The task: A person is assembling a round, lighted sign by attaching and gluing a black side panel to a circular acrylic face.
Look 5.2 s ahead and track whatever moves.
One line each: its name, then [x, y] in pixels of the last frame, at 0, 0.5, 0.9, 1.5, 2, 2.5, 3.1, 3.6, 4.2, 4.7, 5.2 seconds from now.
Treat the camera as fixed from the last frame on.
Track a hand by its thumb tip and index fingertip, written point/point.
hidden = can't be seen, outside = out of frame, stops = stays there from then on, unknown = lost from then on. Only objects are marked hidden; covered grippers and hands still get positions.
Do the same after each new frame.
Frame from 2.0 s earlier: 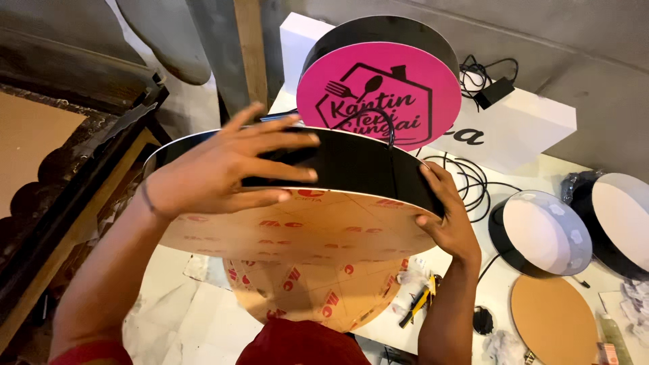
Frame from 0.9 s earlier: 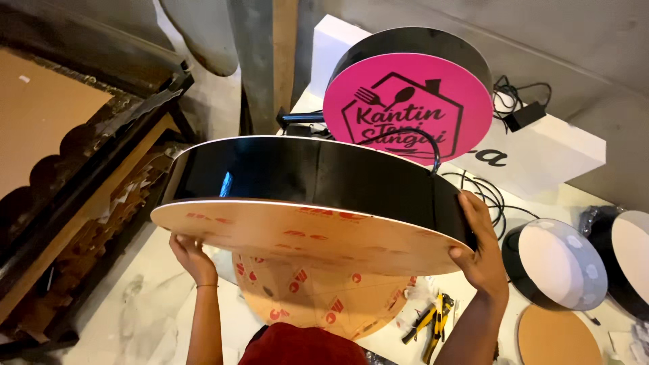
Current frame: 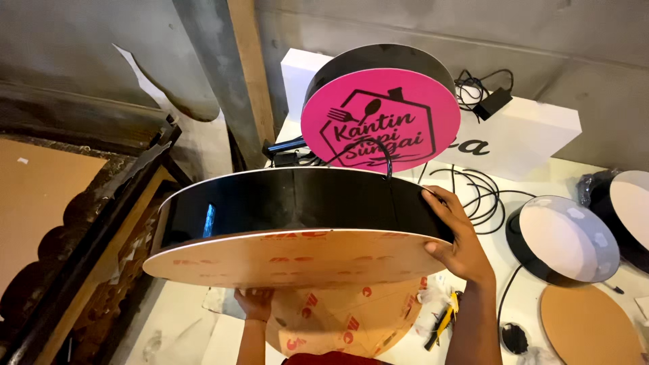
large round sign housing with black side panel: [298, 200] [298, 200] [299, 195] [297, 201] [292, 201] [289, 192] [292, 191] [291, 192] [291, 183] [296, 183] [296, 186]
left hand: [238, 283]/[249, 276] [252, 290]/[252, 281] [252, 290]/[254, 280] [250, 286]/[252, 280] [249, 283]/[256, 277] [168, 289]/[163, 277] [133, 246]/[155, 219] [130, 264]/[152, 219] [127, 246]/[151, 211] [151, 259]/[149, 251] [141, 273]/[142, 267]
right hand: [427, 243]/[422, 194] [426, 245]/[420, 191] [430, 241]/[424, 189] [423, 244]/[421, 188] [417, 243]/[414, 186] [421, 241]/[416, 190] [423, 244]/[424, 190] [418, 245]/[420, 187] [463, 248]/[446, 198] [465, 252]/[449, 206] [465, 256]/[450, 211]

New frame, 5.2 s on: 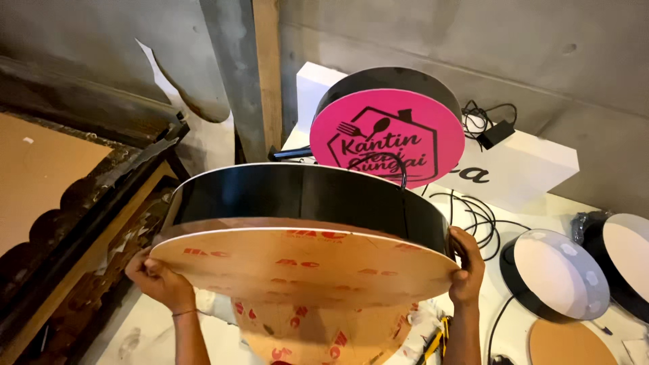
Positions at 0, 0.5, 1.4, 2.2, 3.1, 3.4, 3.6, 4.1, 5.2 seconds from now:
large round sign housing with black side panel: [306, 192] [307, 192] [303, 193] [300, 203] [301, 209] [303, 208] [304, 205] [307, 195] [324, 184]
large acrylic disc with red-printed brown paper: [303, 268] [300, 263] [297, 264] [295, 270] [299, 270] [301, 266] [300, 264] [305, 261] [315, 250]
left hand: [143, 261]/[145, 255] [140, 252]/[149, 249] [143, 260]/[145, 257] [134, 251]/[151, 234] [143, 252]/[155, 244] [145, 249]/[162, 245] [148, 242]/[162, 233] [185, 213]/[179, 171] [301, 217]/[320, 172]
right hand: [465, 276]/[452, 232] [455, 268]/[451, 228] [453, 270]/[448, 226] [449, 281]/[446, 236] [450, 275]/[449, 231] [449, 272]/[450, 230] [449, 271]/[451, 228] [449, 265]/[447, 224] [385, 224]/[380, 209]

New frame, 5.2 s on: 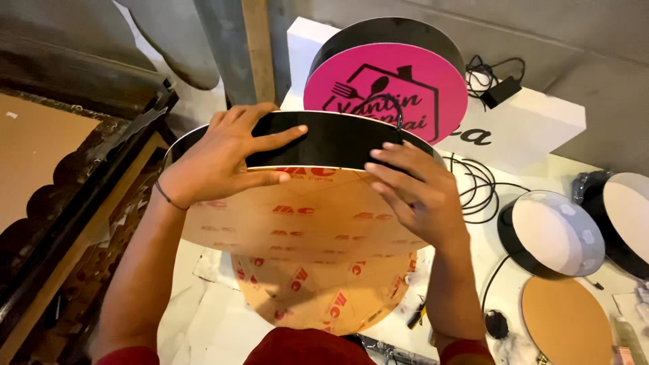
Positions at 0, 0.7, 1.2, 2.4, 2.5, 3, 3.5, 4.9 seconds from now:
large acrylic disc with red-printed brown paper: [302, 213] [302, 210] [306, 196] [310, 199] [310, 197] [307, 199] [303, 202] [304, 208]
left hand: [287, 179]/[305, 129] [282, 178]/[314, 145] [293, 168]/[330, 155] [292, 178]/[328, 164] [296, 183]/[328, 162] [299, 176]/[334, 164] [299, 174]/[332, 164] [303, 176]/[323, 174]
right hand: [376, 183]/[371, 167] [363, 171]/[351, 170] [363, 163]/[355, 163] [362, 176]/[368, 171] [361, 176]/[368, 171] [361, 174]/[367, 170] [360, 168]/[356, 164] [366, 172]/[360, 168]

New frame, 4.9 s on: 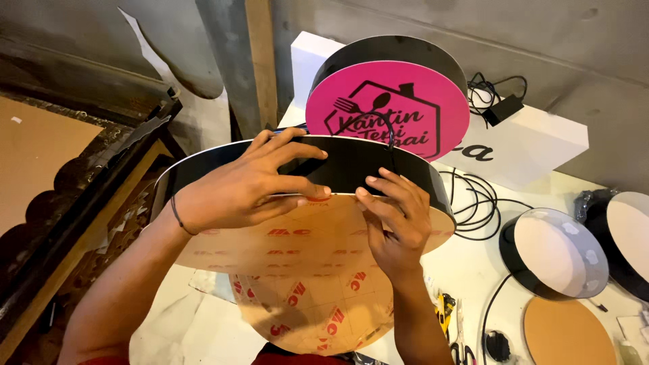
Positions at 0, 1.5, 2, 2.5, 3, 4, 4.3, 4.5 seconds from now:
large round sign housing with black side panel: [309, 166] [317, 157] [308, 155] [297, 158] [302, 158] [294, 161] [287, 158] [285, 154]
left hand: [301, 202]/[322, 200] [277, 195]/[294, 194] [277, 191]/[298, 186] [265, 187]/[287, 181] [273, 187]/[297, 181] [219, 163]/[230, 136] [172, 266]/[181, 255] [215, 271]/[219, 260]
right hand: [367, 197]/[361, 195] [432, 249]/[441, 245] [424, 246]/[433, 243] [427, 237]/[437, 233] [428, 237]/[439, 233] [359, 192]/[356, 182] [365, 188]/[362, 180] [362, 189]/[361, 178]

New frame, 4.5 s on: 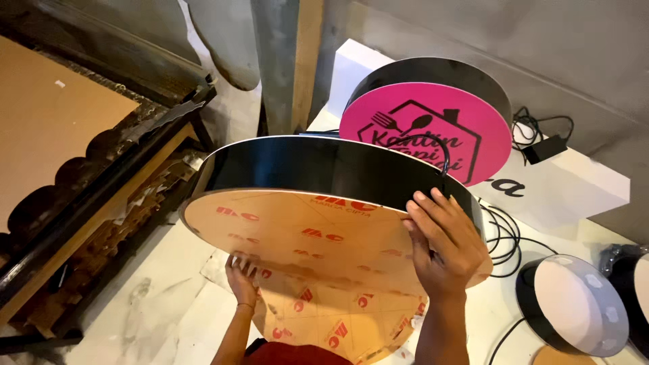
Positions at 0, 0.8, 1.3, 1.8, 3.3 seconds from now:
large round sign housing with black side panel: [335, 167] [348, 168] [351, 166] [350, 173] [360, 176]
right hand: [409, 217]/[410, 205] [410, 212]/[410, 206] [415, 211]/[407, 206] [400, 220]/[403, 212] [418, 226]/[423, 219]

